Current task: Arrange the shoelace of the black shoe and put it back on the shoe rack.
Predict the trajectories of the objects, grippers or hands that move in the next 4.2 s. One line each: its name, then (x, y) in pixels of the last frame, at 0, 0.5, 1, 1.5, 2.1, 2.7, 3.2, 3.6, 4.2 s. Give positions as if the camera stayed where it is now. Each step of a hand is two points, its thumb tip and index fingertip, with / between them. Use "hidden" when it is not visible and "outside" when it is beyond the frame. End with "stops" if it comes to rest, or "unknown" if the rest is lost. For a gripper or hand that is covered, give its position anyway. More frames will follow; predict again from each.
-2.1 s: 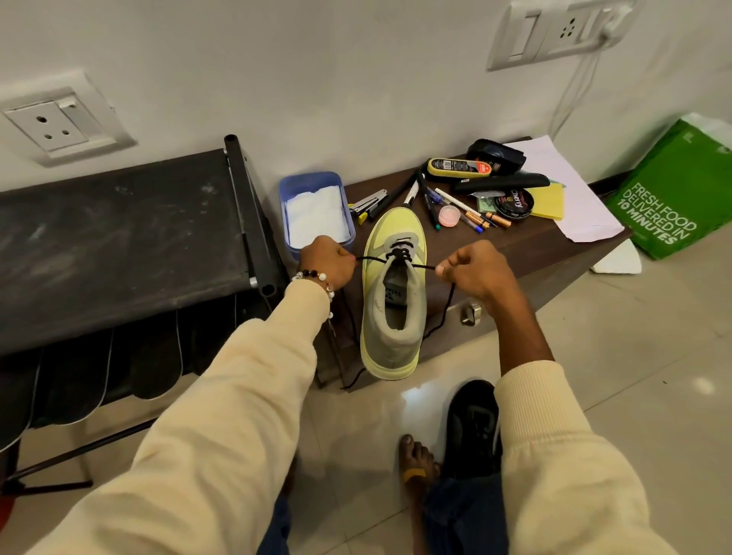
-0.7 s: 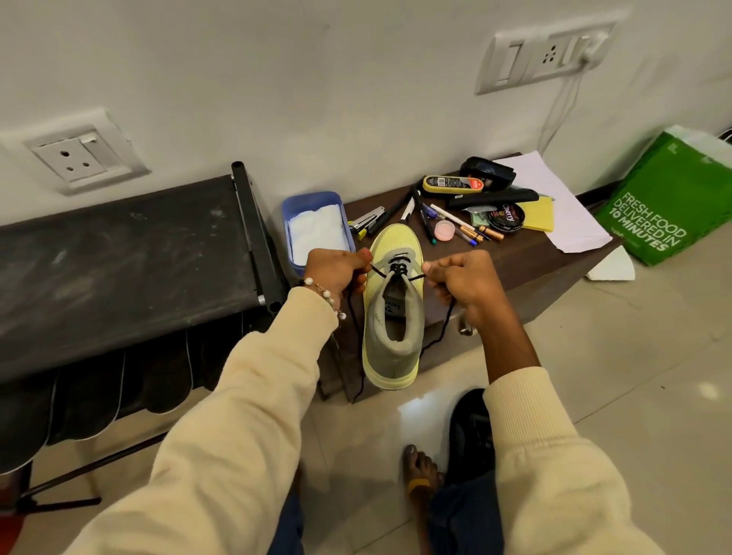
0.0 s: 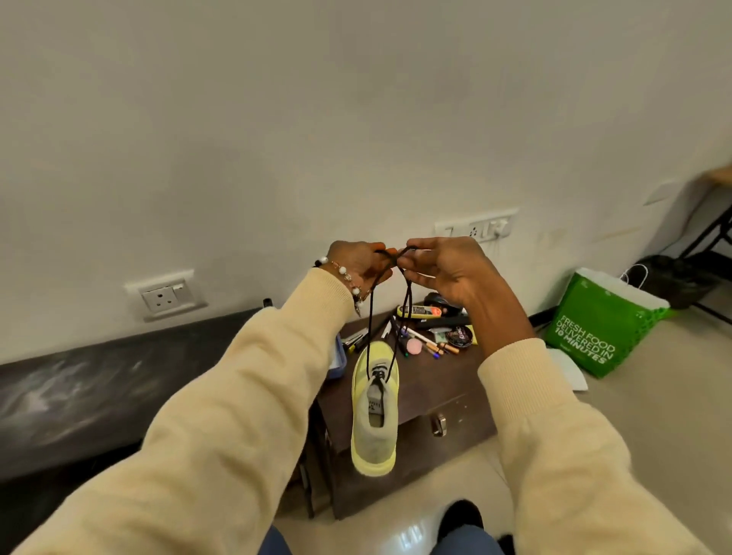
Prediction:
black shoelace: (389, 303) (393, 284) (399, 274) (392, 280) (383, 284) (388, 300) (384, 322) (368, 340) (375, 350)
left hand: (384, 261)/(393, 251) (397, 200)/(392, 206) (416, 200)/(421, 211) (408, 227)/(410, 222) (395, 218)/(402, 211) (353, 277)/(360, 279) (391, 303)/(392, 301) (361, 305)/(368, 300) (362, 358)/(372, 358)
right hand: (418, 262)/(406, 246) (415, 193)/(415, 199) (415, 180)/(411, 184) (433, 179)/(435, 180) (388, 268)/(383, 261) (388, 263)/(389, 271) (423, 287)/(419, 294) (372, 328)/(363, 332) (375, 335)/(375, 331)

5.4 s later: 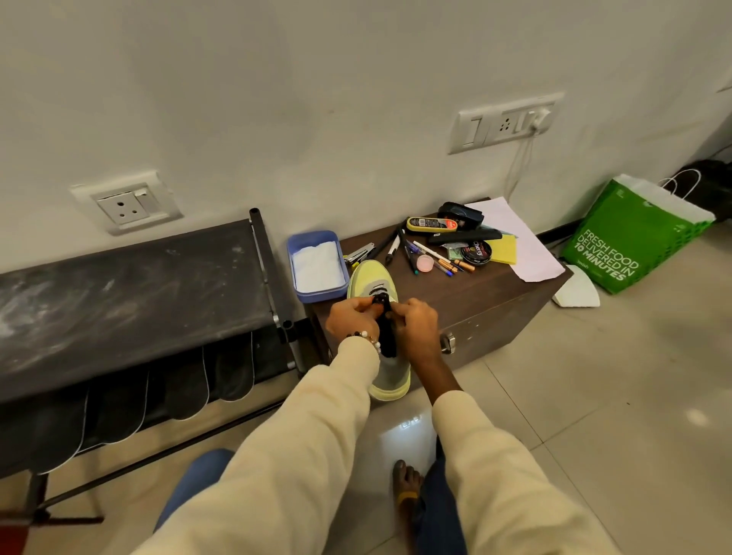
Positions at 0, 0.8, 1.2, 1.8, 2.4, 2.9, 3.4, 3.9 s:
yellow and grey sneaker: (382, 331) (380, 328) (382, 325) (379, 323) (380, 333) (178, 428) outside outside
left hand: (377, 305)/(370, 298) (377, 317)/(372, 310) (370, 307)/(361, 296) (382, 329)/(359, 309) (382, 335)/(354, 322) (170, 408)/(141, 386) outside outside
right hand: (395, 307)/(391, 304) (383, 313)/(392, 312) (384, 317)/(384, 311) (383, 309)/(405, 303) (395, 327)/(408, 331) (207, 392)/(233, 384) outside outside

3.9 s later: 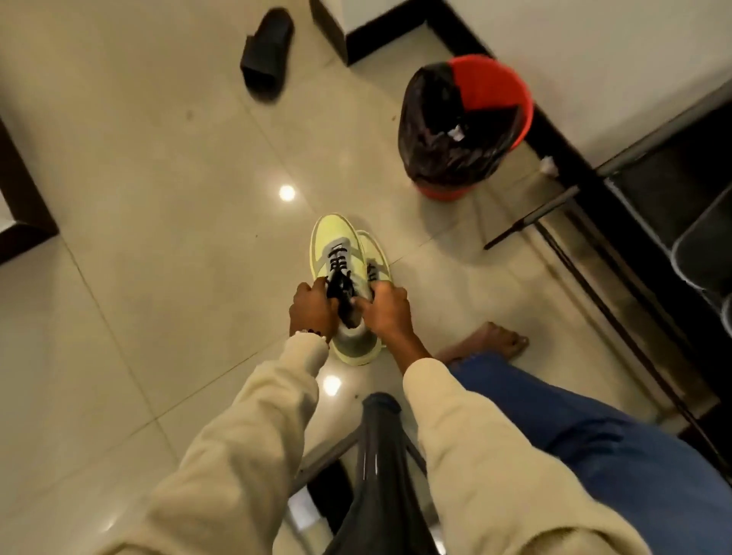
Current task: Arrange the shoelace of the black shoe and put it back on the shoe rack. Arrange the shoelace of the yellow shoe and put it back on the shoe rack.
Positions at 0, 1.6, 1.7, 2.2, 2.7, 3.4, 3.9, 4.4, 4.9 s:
yellow and grey sneaker: (343, 286) (324, 286) stops
left hand: (332, 296)/(322, 283) (448, 258)/(463, 250) (543, 265)/(560, 257) outside outside outside outside outside outside
right hand: (352, 298)/(366, 290) (507, 297)/(495, 293) (594, 321)/(572, 321) outside outside outside outside outside outside

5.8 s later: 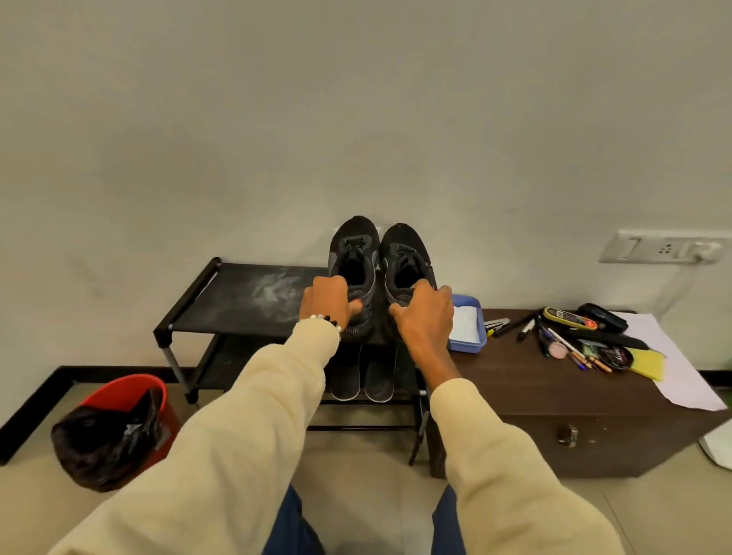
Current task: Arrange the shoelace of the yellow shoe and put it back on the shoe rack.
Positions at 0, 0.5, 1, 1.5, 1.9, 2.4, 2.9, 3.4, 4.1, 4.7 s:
yellow and grey sneaker: outside outside outside outside outside outside outside outside (115, 356) (263, 284)
yellow and grey sneaker: outside outside outside outside outside outside outside outside (178, 331) (309, 284)
black sneaker: (352, 272) (359, 291) stops
black sneaker: (406, 275) (405, 290) (404, 292) stops
left hand: (357, 300)/(342, 300) (366, 309)/(352, 306) (362, 318)/(344, 298) (200, 406)/(205, 404) outside outside outside outside (87, 423)/(61, 433) (234, 306)/(217, 300)
right hand: (395, 299)/(414, 288) (395, 309)/(410, 294) (401, 318)/(425, 292) (224, 408)/(226, 408) outside outside outside outside (173, 386)/(191, 363) (286, 305)/(295, 297)

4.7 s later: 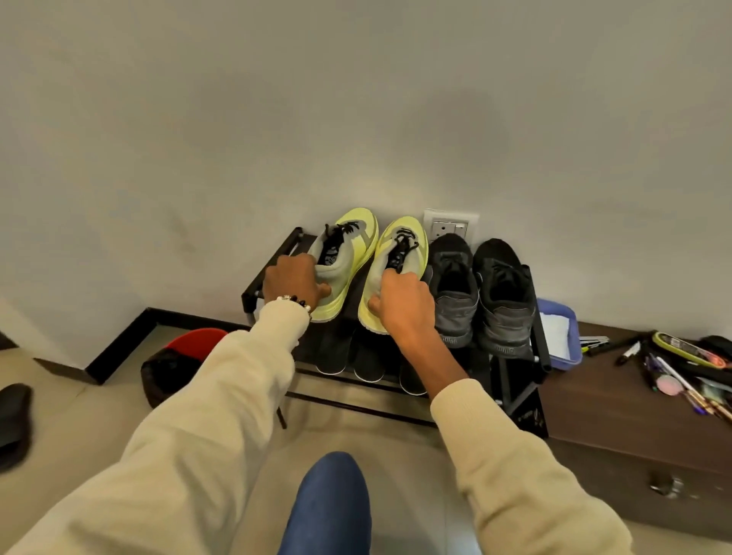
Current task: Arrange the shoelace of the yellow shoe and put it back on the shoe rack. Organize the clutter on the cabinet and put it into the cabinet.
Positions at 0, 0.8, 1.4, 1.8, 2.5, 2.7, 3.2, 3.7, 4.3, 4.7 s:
yellow and grey sneaker: (341, 261) (338, 270) (341, 265) (300, 265) (300, 265) (300, 265) (300, 265) (300, 265) hidden hidden
yellow and grey sneaker: (395, 269) (384, 278) (382, 282) (356, 253) (356, 253) (356, 253) (356, 253) (356, 253) hidden hidden
brown cabinet door with metal latch: (618, 481) (618, 481) (618, 481) (618, 481) (618, 481) (618, 481) (618, 481) (618, 481) (618, 481) (603, 487)
left hand: (325, 284)/(308, 275) (329, 284)/(313, 272) (341, 247)/(339, 237) (505, 149)/(513, 145) outside outside outside outside (715, 477)/(700, 492) (678, 477)/(670, 481)
right hand: (382, 292)/(391, 285) (376, 292)/(381, 280) (395, 276)/(403, 271) (564, 162)/(560, 171) outside outside outside outside (703, 509)/(701, 509) (691, 521)/(674, 488)

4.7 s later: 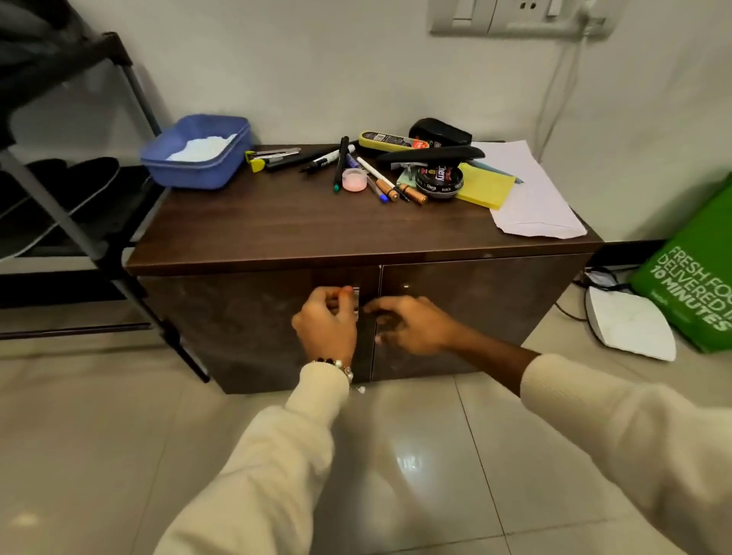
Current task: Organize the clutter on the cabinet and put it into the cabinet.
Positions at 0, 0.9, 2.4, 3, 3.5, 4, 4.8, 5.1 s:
brown cabinet door with metal latch: (263, 330) (233, 419) (102, 455) stops
plain brown cabinet door: (475, 309) (475, 309) (475, 309) (478, 356) (555, 413) (637, 423) (671, 401) (671, 401)
left hand: (347, 283)/(345, 294) (261, 379)/(195, 359) (336, 325)/(341, 295) (408, 321)/(420, 347) (555, 452)/(574, 437) (632, 443)/(637, 380) (499, 318)/(523, 307) (337, 231)/(360, 227)
right hand: (374, 337)/(365, 306) (301, 422)/(289, 428) (399, 316)/(385, 317) (478, 282)/(501, 308) (577, 378)/(584, 378) (717, 419)/(723, 403) (615, 292)/(604, 293) (454, 243)/(455, 249)

